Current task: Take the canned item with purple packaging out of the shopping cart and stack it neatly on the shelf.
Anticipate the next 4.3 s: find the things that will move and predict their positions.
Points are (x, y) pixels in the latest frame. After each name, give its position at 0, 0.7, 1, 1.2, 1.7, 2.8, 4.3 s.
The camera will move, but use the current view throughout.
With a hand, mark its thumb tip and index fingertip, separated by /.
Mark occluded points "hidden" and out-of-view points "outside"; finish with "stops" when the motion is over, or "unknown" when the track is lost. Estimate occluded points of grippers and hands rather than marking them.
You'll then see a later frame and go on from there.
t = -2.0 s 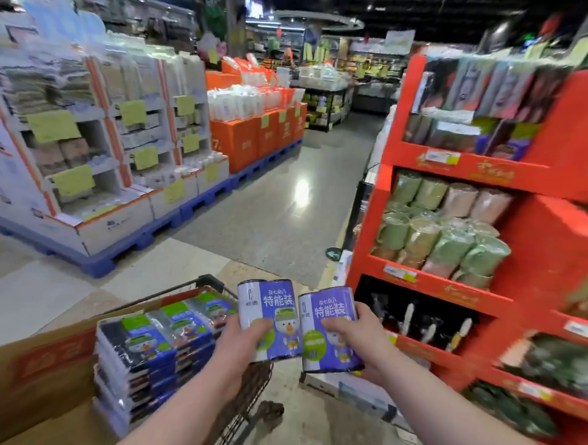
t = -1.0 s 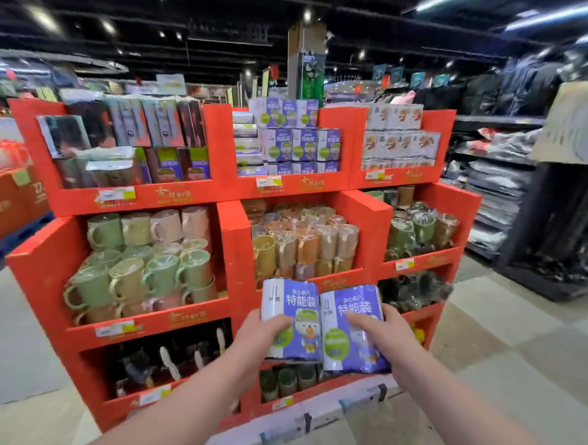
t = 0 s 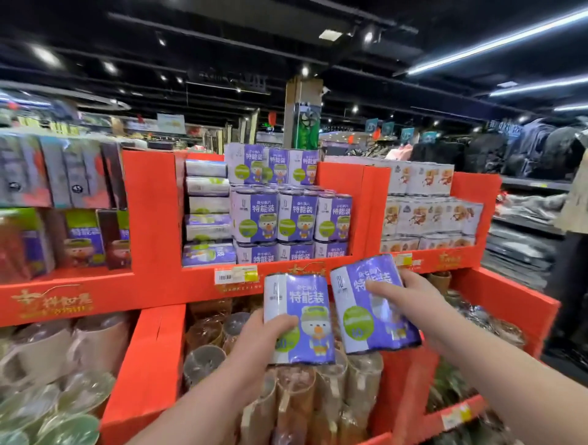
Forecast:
purple twin-roll pack: (299, 318) (275, 200) (272, 189) (264, 180) (246, 169) (315, 162) (323, 158)
purple twin-roll pack: (374, 305) (311, 157) (296, 159) (289, 160) (280, 166) stops
left hand: (296, 322)/(296, 314) (262, 209)/(265, 204) (263, 195)/(253, 191) (256, 187)/(247, 184) (242, 176)/(234, 172) (292, 199)/(285, 187) (292, 194)/(277, 178)
right hand: (366, 285)/(371, 288) (312, 148)/(321, 132) (296, 153)/(306, 135) (289, 154)/(299, 137) (284, 161)/(294, 144) (312, 158)/(309, 141) (302, 177)/(293, 169)

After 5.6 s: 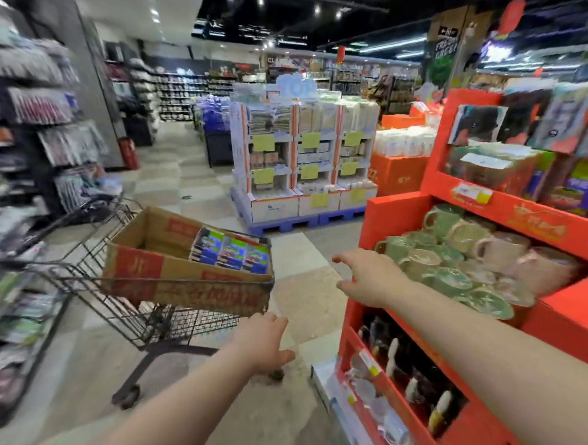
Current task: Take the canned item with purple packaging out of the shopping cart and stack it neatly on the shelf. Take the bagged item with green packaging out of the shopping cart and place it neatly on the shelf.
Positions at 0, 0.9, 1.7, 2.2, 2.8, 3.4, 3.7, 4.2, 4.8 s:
green-blue bag of black rolls: (208, 244) (208, 244) (208, 244) (208, 244) (208, 247) (202, 248) (201, 248) (201, 248) (225, 235)
green-blue bag of silver rolls: (232, 251) (232, 251) (232, 251) (232, 251) (232, 251) (226, 254) (226, 259) (228, 249) (245, 240)
left hand: (295, 351)/(283, 326) (211, 264)/(202, 252) (186, 251)/(185, 246) (191, 245)/(186, 241) (207, 243)/(197, 248) (200, 245)/(193, 248) (199, 245)/(193, 248) (200, 243)/(197, 245) (222, 228)/(223, 229)
right hand: (333, 278)/(329, 253) (250, 306)/(249, 301) (214, 260)/(220, 257) (229, 252)/(234, 252) (230, 257)/(236, 248) (226, 255)/(236, 254) (225, 254)/(235, 261) (229, 246)/(237, 248) (253, 235)/(259, 240)

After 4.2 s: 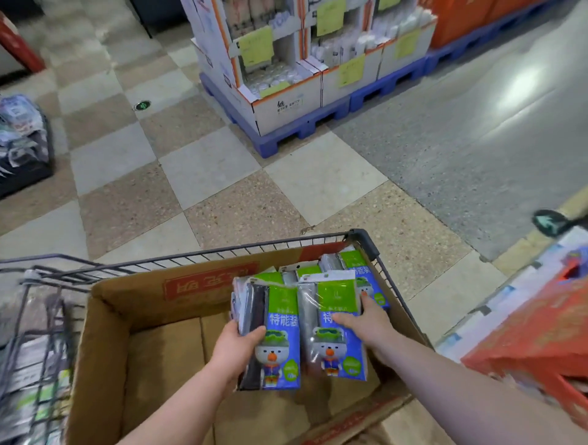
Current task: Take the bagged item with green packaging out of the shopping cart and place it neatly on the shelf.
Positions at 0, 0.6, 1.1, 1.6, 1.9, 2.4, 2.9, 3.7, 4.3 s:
green-blue bag of black rolls: (270, 336) (364, 379) outside hidden hidden hidden hidden hidden hidden
green-blue bag of silver rolls: (333, 328) (475, 438) outside hidden hidden hidden hidden hidden hidden
left hand: (265, 329)/(255, 327) (352, 363)/(352, 359) outside unknown
right hand: (331, 317)/(341, 305) (496, 419)/(510, 418) unknown

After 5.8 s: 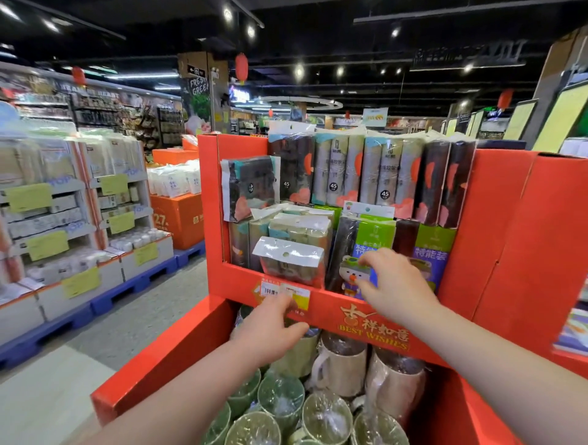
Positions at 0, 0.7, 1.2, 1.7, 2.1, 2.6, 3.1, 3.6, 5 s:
left hand: (306, 319)/(298, 305) (207, 415)/(202, 371) outside unknown
right hand: (355, 274)/(356, 260) outside/(241, 435) outside unknown

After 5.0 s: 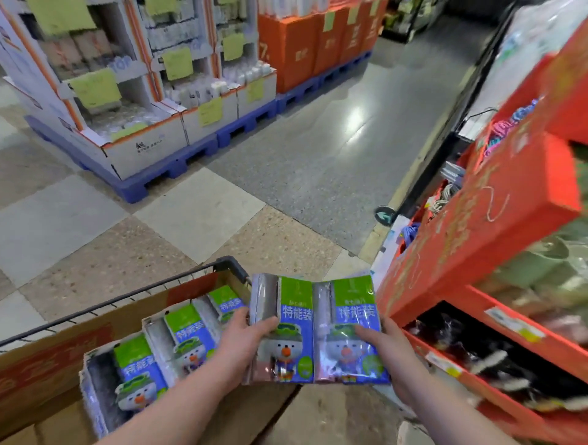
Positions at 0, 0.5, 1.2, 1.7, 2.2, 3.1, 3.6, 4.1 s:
green-blue bag of silver rolls: (282, 330) (529, 416) outside outside outside outside outside outside
green-blue bag of silver rolls: (349, 330) outside outside outside outside outside stops
left hand: (281, 320)/(269, 312) (513, 395)/(498, 383) outside outside outside outside outside outside
right hand: (353, 331)/(356, 320) outside outside outside outside outside outside outside

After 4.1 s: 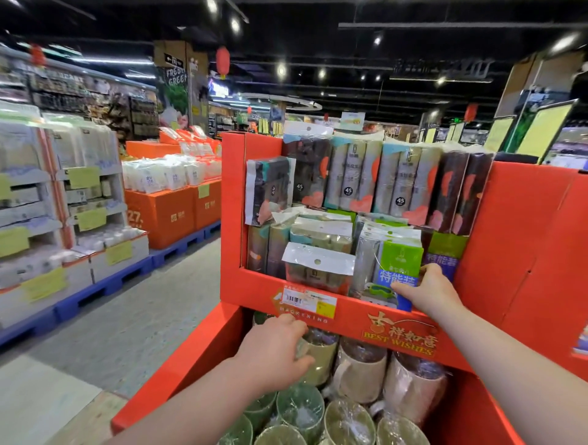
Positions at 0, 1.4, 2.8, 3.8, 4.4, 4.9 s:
green-blue bag of silver rolls: (390, 268) (408, 304) hidden hidden hidden hidden
left hand: (314, 352)/(306, 325) outside unknown
right hand: (390, 285)/(418, 276) outside unknown

